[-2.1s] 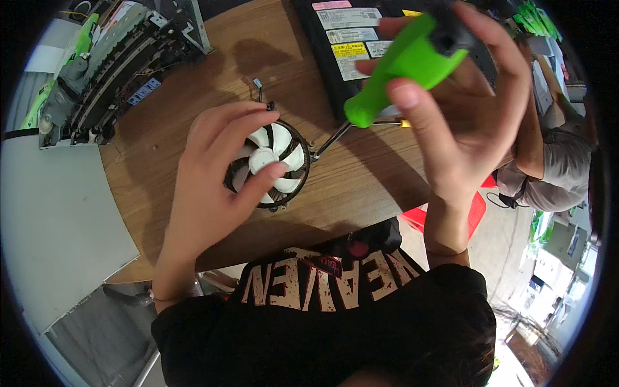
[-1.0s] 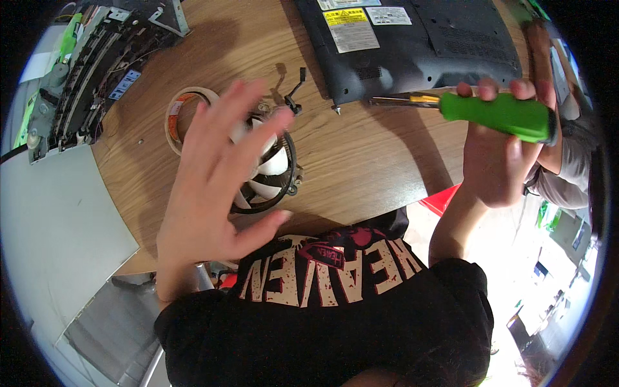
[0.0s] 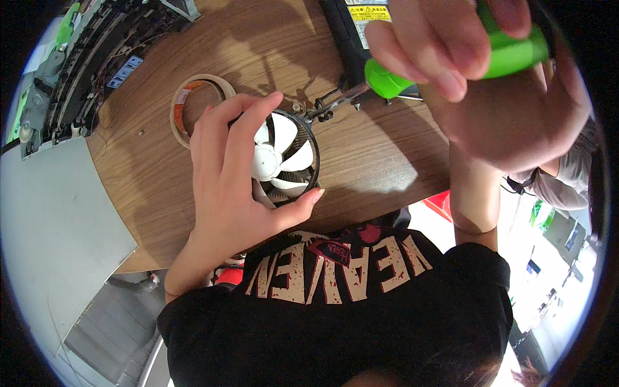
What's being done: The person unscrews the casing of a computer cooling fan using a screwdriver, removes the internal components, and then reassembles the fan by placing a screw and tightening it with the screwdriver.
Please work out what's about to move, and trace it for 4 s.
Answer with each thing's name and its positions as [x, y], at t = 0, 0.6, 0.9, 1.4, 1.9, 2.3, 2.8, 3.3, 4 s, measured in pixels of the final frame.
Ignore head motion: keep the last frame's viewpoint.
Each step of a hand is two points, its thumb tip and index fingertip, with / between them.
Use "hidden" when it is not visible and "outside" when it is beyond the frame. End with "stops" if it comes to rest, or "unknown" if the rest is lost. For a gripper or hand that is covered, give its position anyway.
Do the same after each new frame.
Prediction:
green-handled screwdriver: [397, 77] [223, 113] [289, 145] [197, 324] [277, 193] [386, 200] [334, 91] [469, 171] [275, 362]
left hand: [302, 187]/[278, 101] [296, 188]/[256, 100] [285, 188]/[244, 105] [191, 139]/[165, 88] [315, 202]/[279, 146] [300, 215]/[276, 153] [257, 213]/[243, 139] [265, 212]/[262, 139] [257, 186]/[214, 104]

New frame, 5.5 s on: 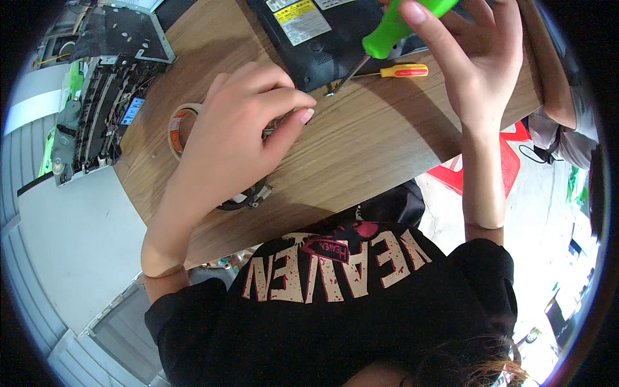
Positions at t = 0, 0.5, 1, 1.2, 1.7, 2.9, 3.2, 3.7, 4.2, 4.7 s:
green-handled screwdriver: [389, 37] [442, 63] outside [287, 25] [281, 29] [80, 180] [78, 205] [115, 217] [112, 177] [114, 152]
black cooling fan with white blades: [242, 179] [242, 179] [218, 173] [219, 186] [222, 146] stops
left hand: [299, 114]/[305, 106] [286, 114]/[296, 95] [263, 201]/[206, 123] [255, 227]/[220, 140] [263, 215]/[215, 138] [241, 193]/[205, 150] [227, 185]/[201, 141] [275, 212]/[250, 186] [282, 216]/[240, 171] [232, 208]/[215, 163]
right hand: [400, 13]/outside [466, 57]/[518, 32] unknown

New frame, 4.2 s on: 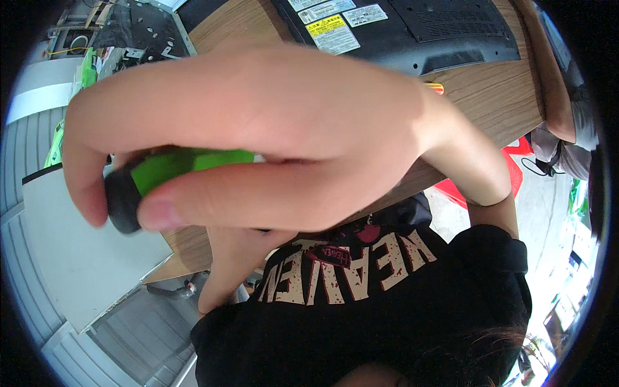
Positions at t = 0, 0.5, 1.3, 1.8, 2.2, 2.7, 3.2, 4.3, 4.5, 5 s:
green-handled screwdriver: [174, 164] [180, 139] [180, 128] [210, 75] [272, 50] [301, 69] [308, 66] [481, 62] [485, 72] [341, 132]
small silver screw: hidden hidden hidden hidden hidden [297, 129] [300, 130] [335, 115] [341, 113] [341, 113]
left hand: [303, 221]/[265, 176] [252, 212]/[237, 167] [263, 173]/[257, 117] [265, 130]/[251, 95] [275, 116]/[257, 72] [265, 110]/[279, 93] [262, 110]/[274, 95] [345, 123]/[344, 117] [309, 107]/[309, 97] [292, 186]/[244, 97]
right hand: [195, 273]/[156, 211] [184, 291]/[118, 205] [156, 103]/[179, 109] [200, 83]/[211, 73] [289, 57]/[282, 41] [325, 52]/[313, 25] [325, 45]/[319, 5] unknown

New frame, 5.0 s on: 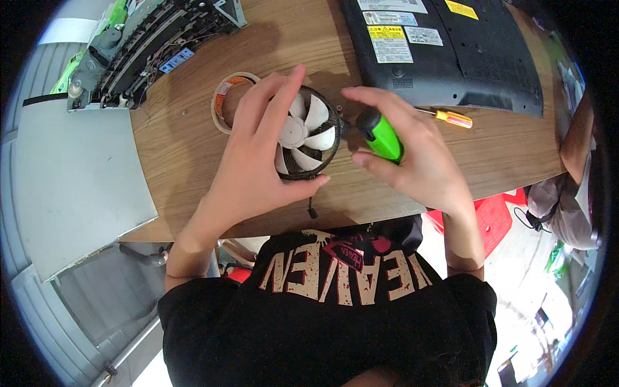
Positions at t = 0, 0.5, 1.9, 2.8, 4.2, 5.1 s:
green-handled screwdriver: [383, 137] [439, 154] [443, 152] [427, 163] [454, 53] [506, 177]
left hand: [315, 176]/[304, 71] [309, 191]/[307, 84] [294, 98]/[312, 84] [382, 123]/[387, 120] [205, 87]/[208, 73] [196, 81]/[198, 59]
right hand: [360, 150]/[355, 97] [425, 155]/[432, 134] [433, 153]/[430, 131] [426, 157]/[428, 150] [407, 68]/[391, 40] [478, 180]/[482, 157]

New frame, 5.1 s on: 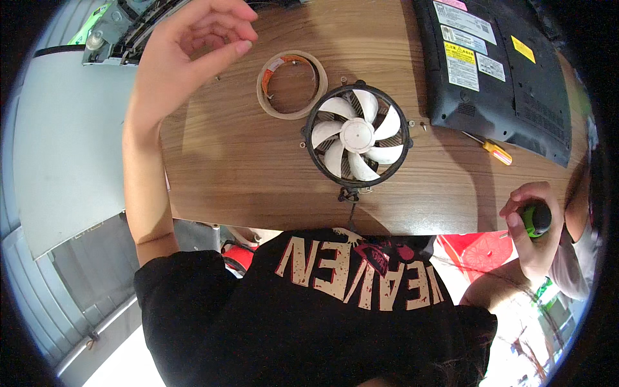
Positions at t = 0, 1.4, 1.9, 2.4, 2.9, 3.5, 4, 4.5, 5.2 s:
green-handled screwdriver: [532, 220] [520, 261] [513, 265] [516, 258] [511, 228] [486, 237] [489, 226] [507, 229] [499, 219]
black cooling fan with white blades: [357, 135] [357, 135] [357, 135] [357, 135] [357, 135] [362, 126] outside outside [351, 4]
small silver screw: [424, 127] hidden hidden [404, 81] [291, 71] hidden hidden hidden hidden
left hand: [248, 50]/[256, 25] [410, 119]/[398, 103] [408, 111]/[399, 94] [397, 79]/[388, 71] [289, 88]/[289, 75] [330, 169]/[430, 98] outside unknown
right hand: [508, 216]/[516, 196] [513, 256]/[520, 242] [508, 259]/[514, 245] [515, 252]/[522, 237] [481, 229]/[489, 198] [458, 245]/[465, 217] [475, 226]/[471, 192] [524, 214]/[513, 194] [520, 201]/[510, 187]

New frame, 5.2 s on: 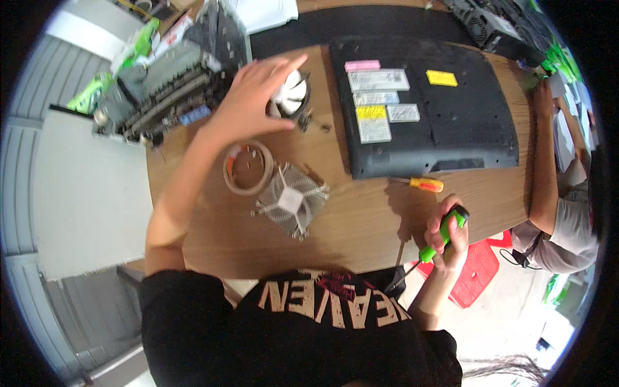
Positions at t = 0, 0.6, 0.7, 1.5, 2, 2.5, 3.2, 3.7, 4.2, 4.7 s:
green-handled screwdriver: [439, 240] [444, 241] [444, 244] [467, 248] [467, 200] [448, 210] [458, 221] [445, 232] [433, 219] [434, 218]
black cooling fan with white blades: [287, 94] [303, 89] stops
finned aluminium heatsink: [291, 200] [291, 200] [300, 202] [315, 139] [325, 163] [321, 155] [314, 150] [307, 161] [313, 170] [328, 210]
left hand: [288, 121]/[305, 57] [279, 225]/[324, 178] [281, 221]/[322, 176] [247, 109]/[336, 122] [271, 151]/[319, 136] [308, 204]/[309, 114] [309, 179]/[310, 83] [319, 182]/[320, 80] [310, 188]/[330, 105] [328, 237]/[335, 193]
right hand: [455, 218]/[447, 209] [473, 213]/[465, 207] [472, 215]/[465, 209] [510, 230]/[493, 220] [469, 235]/[474, 204] [432, 232]/[440, 195] [408, 219]/[424, 203] [416, 225]/[412, 223] [429, 234]/[420, 218] [426, 229]/[419, 217]

